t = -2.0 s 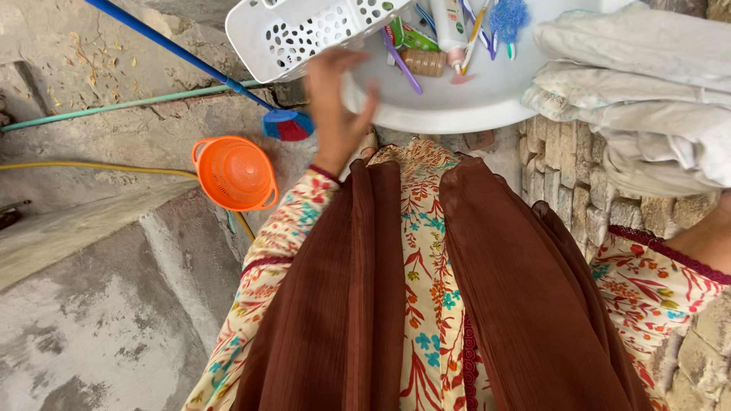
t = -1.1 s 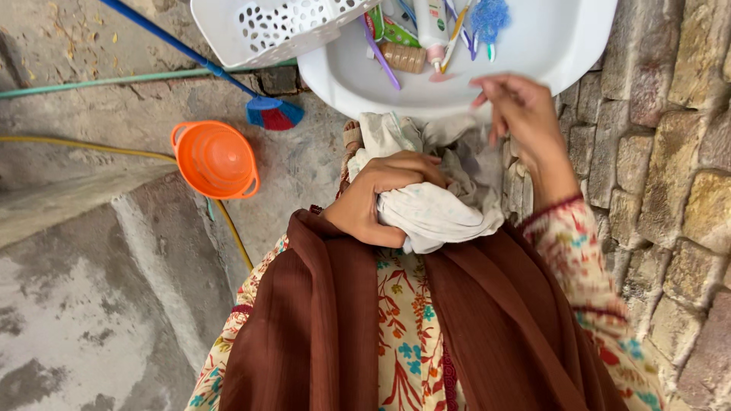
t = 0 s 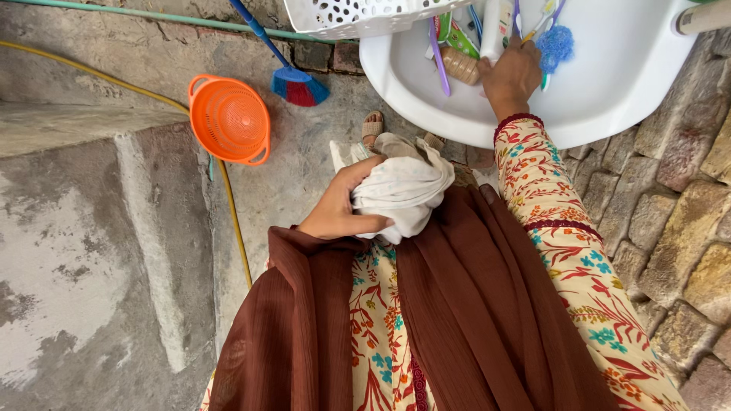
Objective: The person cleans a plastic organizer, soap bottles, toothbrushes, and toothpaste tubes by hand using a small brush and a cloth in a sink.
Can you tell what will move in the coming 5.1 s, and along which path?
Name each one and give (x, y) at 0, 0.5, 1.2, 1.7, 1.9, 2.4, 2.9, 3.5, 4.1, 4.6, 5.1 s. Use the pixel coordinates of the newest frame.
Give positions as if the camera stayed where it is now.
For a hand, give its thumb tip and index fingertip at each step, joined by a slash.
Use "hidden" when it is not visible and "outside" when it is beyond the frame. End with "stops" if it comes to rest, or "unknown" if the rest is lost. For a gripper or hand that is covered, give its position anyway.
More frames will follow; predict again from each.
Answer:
off-white cloth rag: (400, 188) (382, 170) (345, 145) (389, 146) (411, 154) (532, 200) (477, 199) (513, 215) (463, 203) (430, 184) (470, 157)
white Dettol bottle with pink pump: (496, 29) (501, 24) (443, 119) (443, 51) (437, 47) (407, 153) (366, 101) (417, 97) (458, 107) (440, 108) (453, 134)
left hand: (388, 223)/(397, 182) (386, 194)/(390, 164) (391, 67)/(421, 111) (382, 41)/(429, 66) (387, 51)/(435, 69) (386, 169)/(430, 183) (321, 169)/(380, 183) (389, 159)/(446, 155) (413, 132)/(444, 104) (394, 119)/(429, 106) (416, 144)/(440, 135)
right hand: (481, 63)/(511, 42) (483, 49)/(505, 55) (420, 127)/(413, 56) (425, 160)/(452, 92) (463, 146)/(472, 112) (528, 196)/(528, 153) (518, 263)/(501, 217) (549, 234)/(534, 210) (455, 221)/(495, 187) (421, 194)/(455, 153) (480, 148)/(478, 120)

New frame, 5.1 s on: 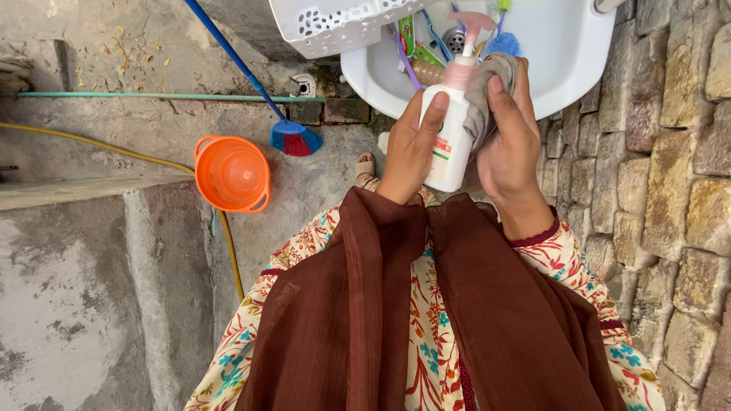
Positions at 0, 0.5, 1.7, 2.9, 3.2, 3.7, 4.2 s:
off-white cloth rag: (489, 97) (494, 121) (474, 115) (461, 96) (412, 160) (429, 150) (466, 115)
white Dettol bottle with pink pump: (449, 128) (460, 136) (437, 131) (432, 98) (390, 74) (416, 85) (425, 105)
left hand: (438, 97)/(453, 98) (443, 119)/(446, 107) (443, 151)/(442, 97) (419, 79)/(433, 67) (375, 49)/(414, 38) (375, 52)/(434, 35) (383, 61)/(447, 48)
right hand: (498, 82)/(490, 66) (501, 107)/(490, 80) (490, 94)/(487, 87) (452, 110)/(469, 78) (417, 163)/(430, 143) (434, 152)/(443, 144) (450, 106)/(471, 106)

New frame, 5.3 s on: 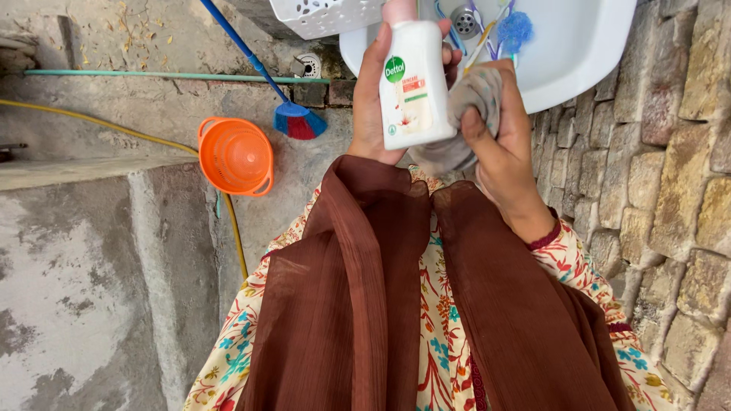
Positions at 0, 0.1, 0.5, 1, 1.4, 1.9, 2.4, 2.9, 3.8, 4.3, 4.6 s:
off-white cloth rag: (468, 114) (469, 128) (438, 130) (438, 146) (507, 105) (465, 132) (441, 138) (394, 95) (376, 60) stops
white Dettol bottle with pink pump: (412, 80) (411, 67) (409, 70) (404, 72) (413, 94) (390, 82) hidden hidden outside outside outside
left hand: (377, 26)/(446, 19) (366, 18)/(432, 9) (366, 33)/(418, 15) (377, 37)/(410, 9) (423, 112)/(418, 55) (413, 101)/(392, 55) unknown
right hand: (467, 110)/(469, 81) (460, 132)/(469, 104) (432, 138)/(452, 120) (447, 137)/(462, 124) (511, 91)/(523, 79) (477, 106)/(483, 99) (434, 127)/(452, 122) (406, 31)/(409, 31) outside/(381, 10) stops

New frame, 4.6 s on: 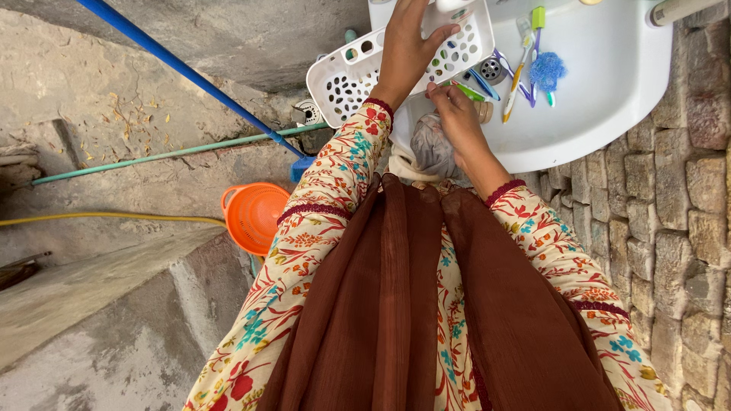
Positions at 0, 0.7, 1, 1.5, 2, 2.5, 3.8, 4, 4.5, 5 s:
off-white cloth rag: (431, 148) (430, 157) (429, 160) (432, 158) (437, 161) (435, 164) (441, 144) (440, 147) (457, 186) (521, 202)
white perforated plastic organizer: (400, 62) (402, 69) (400, 69) (398, 75) (399, 79) (400, 80) (397, 84) (396, 87) (398, 134) (398, 134)
left hand: (457, 28)/outside (329, 93)/(302, 60) (320, 100)/(303, 62) (315, 101)/(301, 68) (319, 99)/(301, 68) (320, 95)/(304, 68) (328, 98)/(306, 73) (327, 97)/(303, 72) (321, 94)/(293, 73) (462, 125)/(476, 103)
right hand: (433, 87)/(426, 101) (434, 97)/(433, 110) (433, 102)/(432, 114) (443, 99)/(441, 109) (437, 106)/(440, 104) (441, 106)/(440, 115) (436, 58)/(477, 25) (434, 64)/(480, 24) (468, 155)/(475, 137) (538, 194)/(541, 172)

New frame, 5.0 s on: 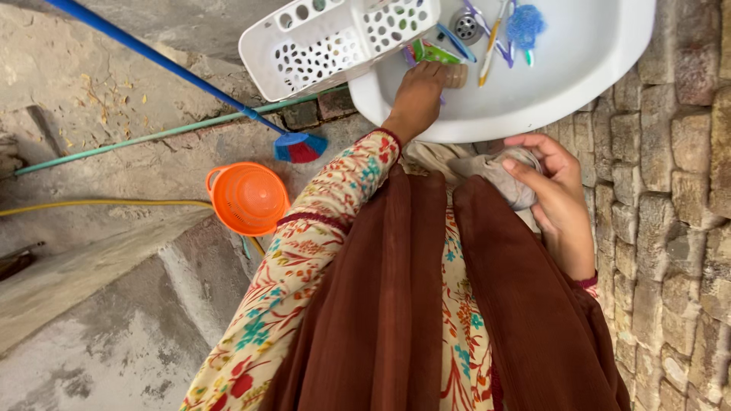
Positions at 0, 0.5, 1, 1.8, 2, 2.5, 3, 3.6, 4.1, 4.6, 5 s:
off-white cloth rag: (491, 174) (553, 164) (596, 149) (574, 150) (561, 197) (556, 208) (540, 150) (526, 130) (508, 204) (498, 199) (496, 174)
small amber bottle with white cap: (452, 75) (470, 53) (549, 94) (614, 229) (635, 245) (577, 228) (530, 186) (538, 163) (577, 212) (562, 211) (533, 201)
left hand: (433, 95)/(446, 71) (449, 58)/(453, 43) (503, 81)/(482, 63) (549, 165)/(529, 160) (571, 190)/(553, 162) (533, 209)/(522, 166) (507, 159)/(489, 129) (490, 125)/(474, 93) (537, 169)/(493, 125) (525, 168)/(490, 129) (512, 162)/(468, 123)
right hand: (507, 164)/(510, 140) (564, 166)/(568, 138) (638, 146)/(662, 100) (601, 145)/(586, 141) (582, 120)/(564, 134) (558, 134)/(548, 141) (578, 95)/(568, 95) (534, 171)/(525, 109) (565, 123)/(487, 118) (540, 122)/(478, 119) (529, 118)/(470, 137)

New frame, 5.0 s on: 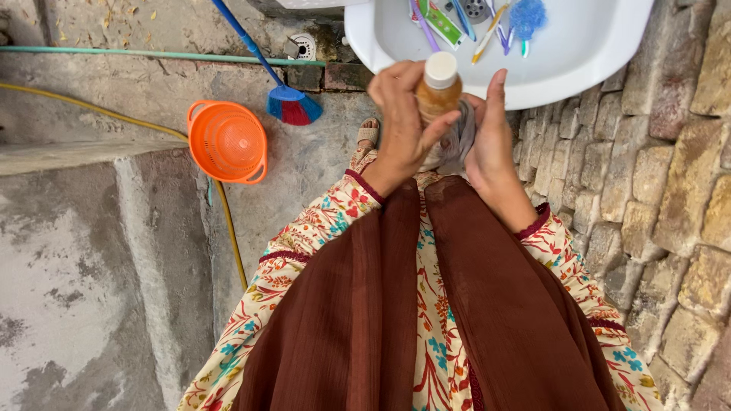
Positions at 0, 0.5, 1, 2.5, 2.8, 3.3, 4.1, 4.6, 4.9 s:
off-white cloth rag: (455, 139) (451, 143) (447, 133) (426, 104) (430, 104) (431, 104) (436, 107) (481, 128) (527, 157)
white perforated plastic organizer: (320, 3) (320, 3) (320, 3) outside outside outside outside outside outside
small amber bottle with white cap: (439, 91) (439, 78) (437, 67) outside outside outside outside outside outside
left hand: (467, 119)/(434, 66) (456, 102)/(424, 49) (455, 97)/(422, 41) (388, 31)/outside (383, 31)/outside (384, 31)/outside (385, 43)/outside (402, 40)/outside (483, 98)/(501, 72)
right hand: (496, 84)/(441, 98) (471, 87)/(446, 90) (470, 76)/(441, 94) outside outside outside (428, 14)/outside (497, 97)/(540, 75) (551, 137)/(575, 126)

